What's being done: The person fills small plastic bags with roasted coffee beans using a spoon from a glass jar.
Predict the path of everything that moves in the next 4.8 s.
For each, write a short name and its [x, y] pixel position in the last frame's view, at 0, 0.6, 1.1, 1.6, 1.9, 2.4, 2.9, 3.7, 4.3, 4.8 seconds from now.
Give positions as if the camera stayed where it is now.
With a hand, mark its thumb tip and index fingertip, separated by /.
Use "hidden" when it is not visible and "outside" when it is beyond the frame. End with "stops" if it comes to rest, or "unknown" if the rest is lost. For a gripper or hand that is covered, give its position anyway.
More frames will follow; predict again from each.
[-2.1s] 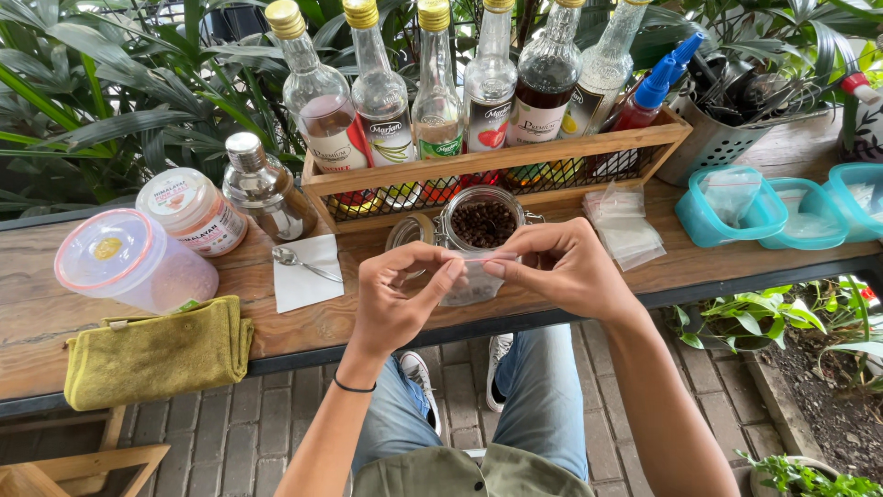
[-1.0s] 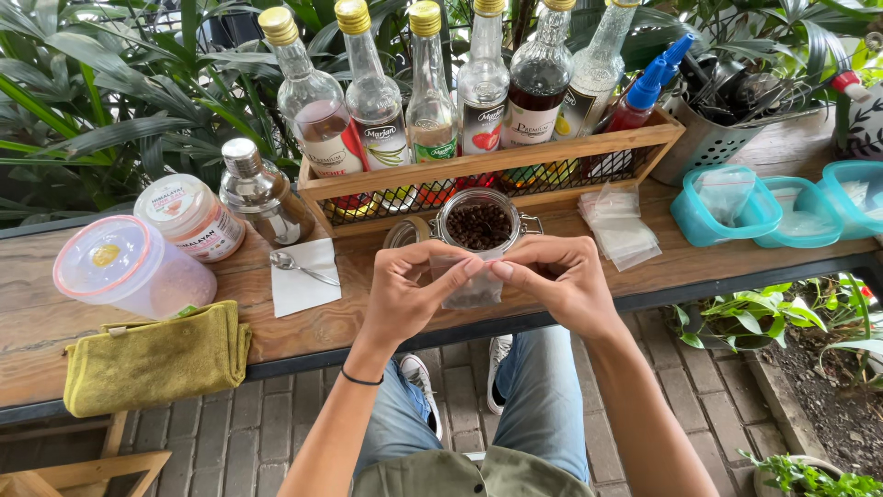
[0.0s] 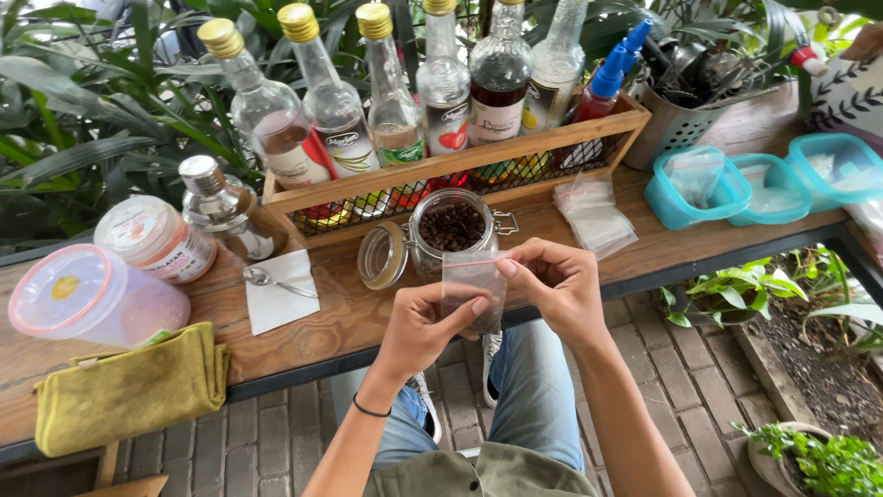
small clear zip bag: [473, 291] [531, 339] [685, 211] [694, 184] stops
small clear zip bag: hidden hidden hidden hidden hidden hidden [595, 208] [477, 337] [438, 343] [449, 342]
left hand: [485, 304]/[489, 293] [529, 349]/[529, 304] [516, 379]/[524, 347] [454, 440]/[453, 417] [446, 435]/[446, 414] [468, 432]/[468, 411] [462, 423]/[462, 403] [457, 353]/[467, 347] [462, 372]/[459, 370] [443, 357]/[442, 362]
right hand: [500, 264]/[501, 262] [531, 351]/[511, 319] [688, 222]/[679, 202] [721, 190]/[685, 192] [717, 184]/[701, 148] [591, 199]/[586, 175] [610, 183]/[606, 179] [500, 318]/[498, 315] [463, 361]/[459, 360] [473, 347]/[472, 354]

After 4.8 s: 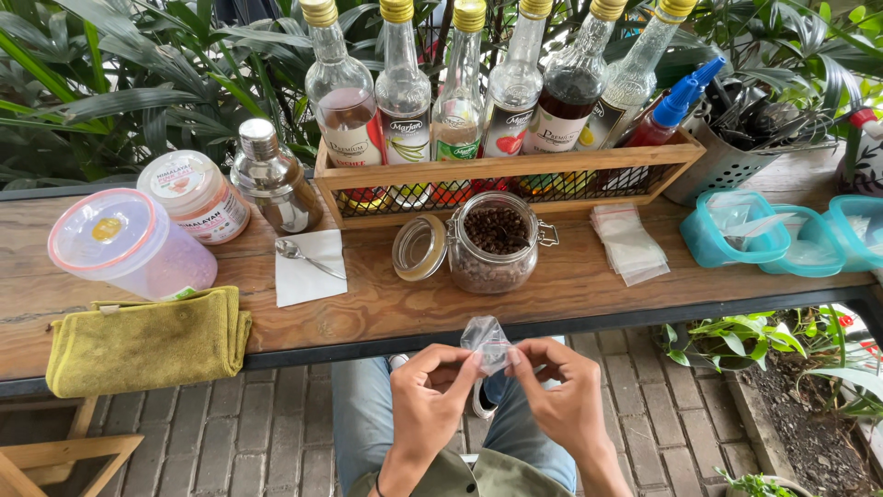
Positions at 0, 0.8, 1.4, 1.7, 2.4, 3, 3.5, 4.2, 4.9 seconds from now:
small clear zip bag: [487, 344] [494, 351] [501, 343] [487, 343] [461, 351] [461, 348] [457, 347] [453, 338] [487, 247]
small metal spoon: hidden hidden hidden hidden hidden [519, 214] [537, 224] [514, 219] [548, 198]
left hand: [481, 358]/[478, 363] [502, 380]/[495, 320] [520, 360]/[507, 306] [516, 356]/[501, 308] [487, 366]/[467, 317] [488, 364]/[468, 313] [484, 364]/[465, 313] [480, 351]/[457, 301] [513, 267]/[494, 209]
right hand: [511, 353]/[508, 360] [500, 347]/[505, 343] [507, 335]/[496, 321] [505, 334]/[493, 325] [494, 244]/[531, 272] [497, 204]/[498, 199] [516, 214]/[523, 224] [539, 185]/[535, 195] [585, 164]/[577, 168]

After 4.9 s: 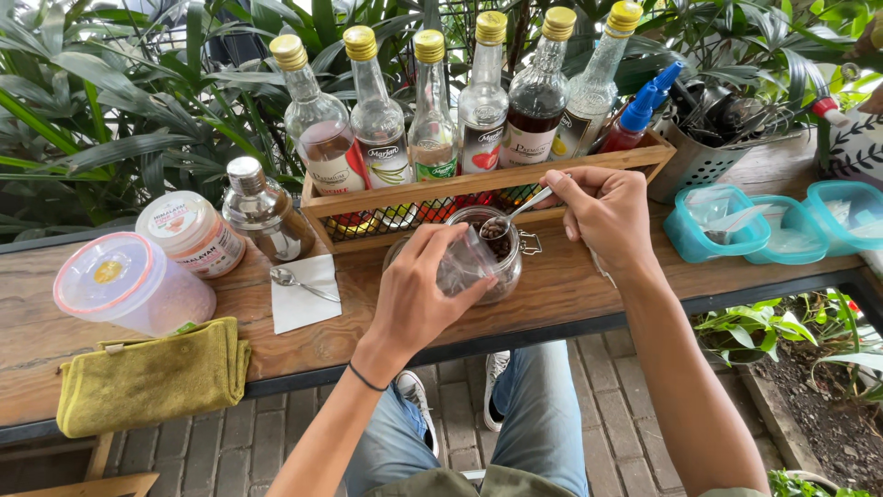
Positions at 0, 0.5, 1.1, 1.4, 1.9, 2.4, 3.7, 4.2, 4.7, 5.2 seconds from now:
small clear zip bag: [464, 262] [488, 231] [473, 235] [431, 253] [416, 279] [427, 265] [482, 241] [462, 243] [399, 303] [406, 310]
small metal spoon: [519, 211] [511, 211] [521, 204] [513, 221] [489, 244] [499, 228] [499, 226] [525, 204] [510, 241] [491, 243]
left hand: [490, 280]/[466, 226] [517, 245]/[492, 194] [504, 254]/[478, 194] [467, 269]/[431, 215] [450, 290]/[418, 245] [457, 281]/[429, 229] [509, 257]/[487, 201] [491, 261]/[465, 204] [441, 310]/[398, 264] [442, 317]/[404, 274]
right hand: [549, 176]/[544, 180] [527, 192]/[522, 196] [560, 186]/[553, 183] [532, 195]/[527, 193] [491, 229]/[484, 232] [527, 194]/[524, 201] [510, 212]/[503, 212] [566, 186]/[556, 181] [481, 229]/[475, 220] [500, 225]/[494, 226]

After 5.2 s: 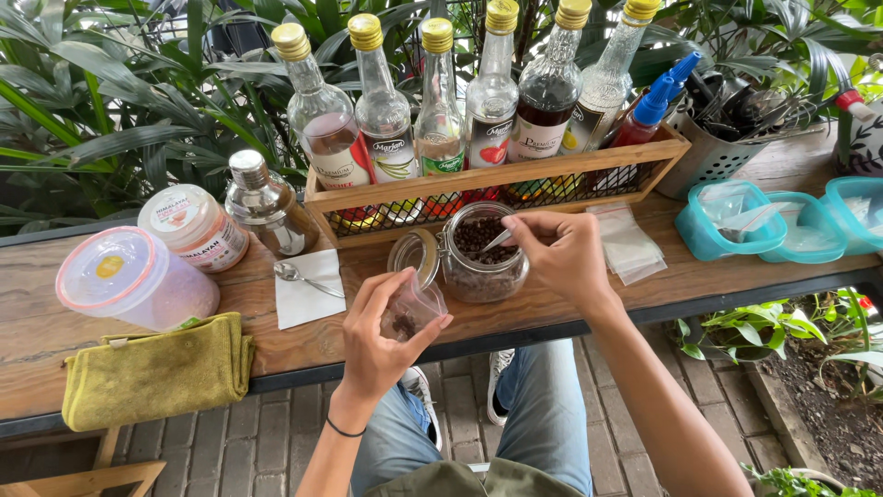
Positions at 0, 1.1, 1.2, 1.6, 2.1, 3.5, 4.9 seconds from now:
small clear zip bag: [411, 308] [483, 237] [487, 235] [483, 239] [465, 255] [421, 310] [491, 232]
small metal spoon: [499, 239] [542, 200] [540, 202] [516, 218] [493, 241] [503, 233] [535, 197]
left hand: [448, 315]/[410, 271] [506, 259]/[484, 202] [509, 259]/[487, 199] [512, 258]/[490, 197] [499, 269]/[471, 214] [451, 316]/[420, 276] [514, 254]/[492, 197]
right hand: [509, 221]/[503, 222] [578, 169]/[569, 171] [572, 172]/[564, 175] [526, 195]/[521, 196] [499, 232]/[491, 229] [522, 209]/[516, 212] [560, 170]/[554, 176]

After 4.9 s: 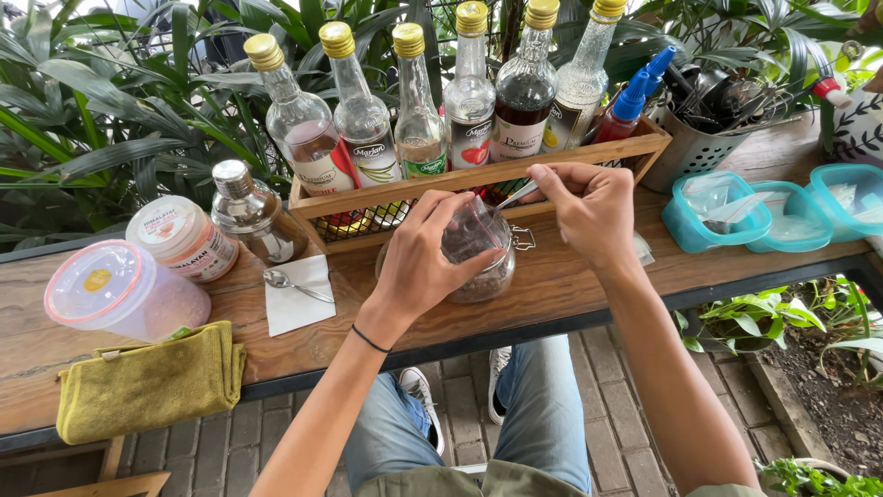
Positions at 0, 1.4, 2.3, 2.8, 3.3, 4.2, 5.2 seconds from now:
small clear zip bag: [472, 232] [404, 242] [405, 259] [434, 250] [459, 238] [456, 239] [423, 262]
small metal spoon: [516, 196] [495, 214] [481, 234] [507, 204] [513, 194] [472, 231] [474, 240]
left hand: [496, 253]/[472, 198] [432, 245]/[401, 208] [439, 270]/[404, 223] [469, 266]/[433, 214] [490, 259]/[459, 203] [490, 254]/[462, 199] [462, 270]/[419, 227]
right hand: [538, 168]/[534, 174] [521, 190]/[515, 186] [499, 208]/[497, 213] [540, 173]/[533, 177] [537, 165]/[535, 171] [481, 223]/[472, 220] [483, 218]/[489, 208]

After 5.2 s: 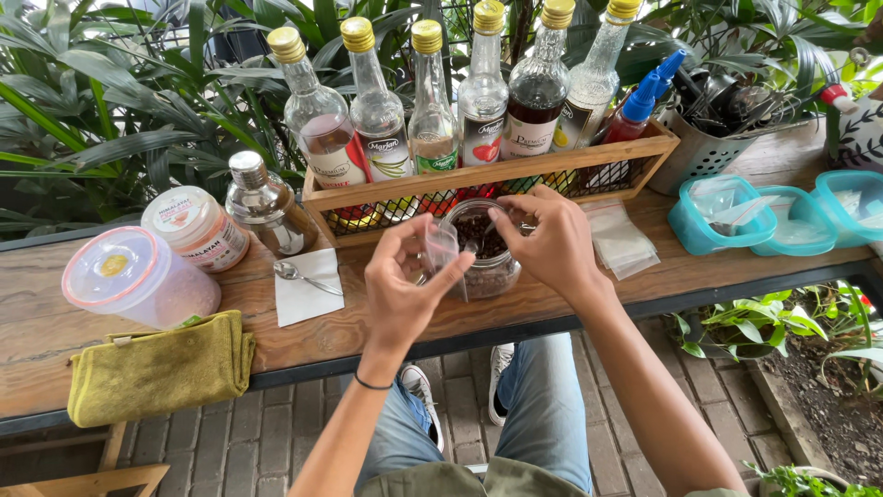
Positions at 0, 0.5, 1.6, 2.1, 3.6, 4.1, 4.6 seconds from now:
small clear zip bag: [435, 254] [454, 306] [472, 338] [474, 338] [470, 338] [485, 343] [561, 328]
left hand: [473, 262]/[431, 220] [478, 314]/[451, 273] [456, 328]/[458, 327] [462, 333]/[461, 328] [451, 326]/[454, 331] [469, 330]/[470, 331] [559, 352]/[545, 309]
right hand: [493, 213]/[500, 204] [477, 316]/[476, 314] [475, 334]/[474, 333] [468, 329]/[468, 330] [492, 327]/[492, 333] [513, 332]/[511, 335] [585, 329]/[586, 323]

